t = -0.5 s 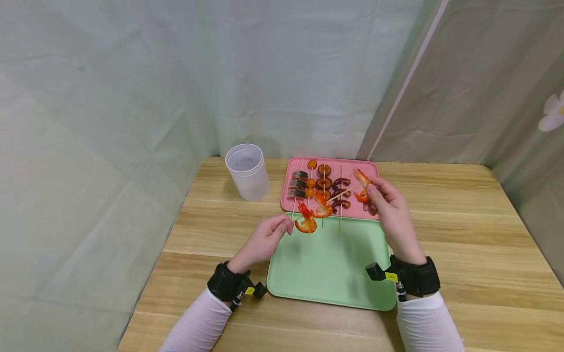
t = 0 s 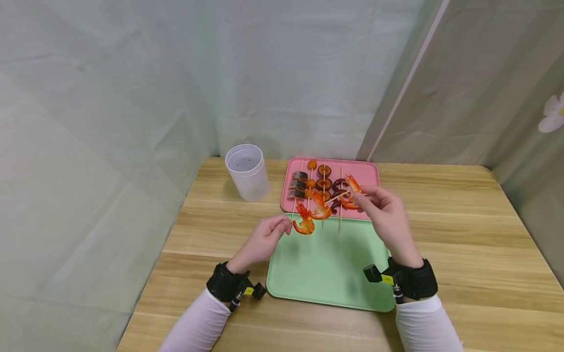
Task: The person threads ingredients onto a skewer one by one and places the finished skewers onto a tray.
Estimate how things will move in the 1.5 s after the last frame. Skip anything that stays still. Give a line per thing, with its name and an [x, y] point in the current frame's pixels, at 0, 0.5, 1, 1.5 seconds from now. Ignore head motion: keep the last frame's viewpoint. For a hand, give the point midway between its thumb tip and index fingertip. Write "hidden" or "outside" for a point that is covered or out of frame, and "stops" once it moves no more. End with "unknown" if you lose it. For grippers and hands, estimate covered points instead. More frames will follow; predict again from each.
wooden skewer with shrimp: [317, 210] [318, 215] [321, 212] [343, 196]
orange shrimp: [353, 193] [343, 201] [346, 198] [362, 176]
left hand: [280, 229] [280, 231] [284, 229] [313, 220]
right hand: [346, 195] [337, 202] [338, 199] [367, 184]

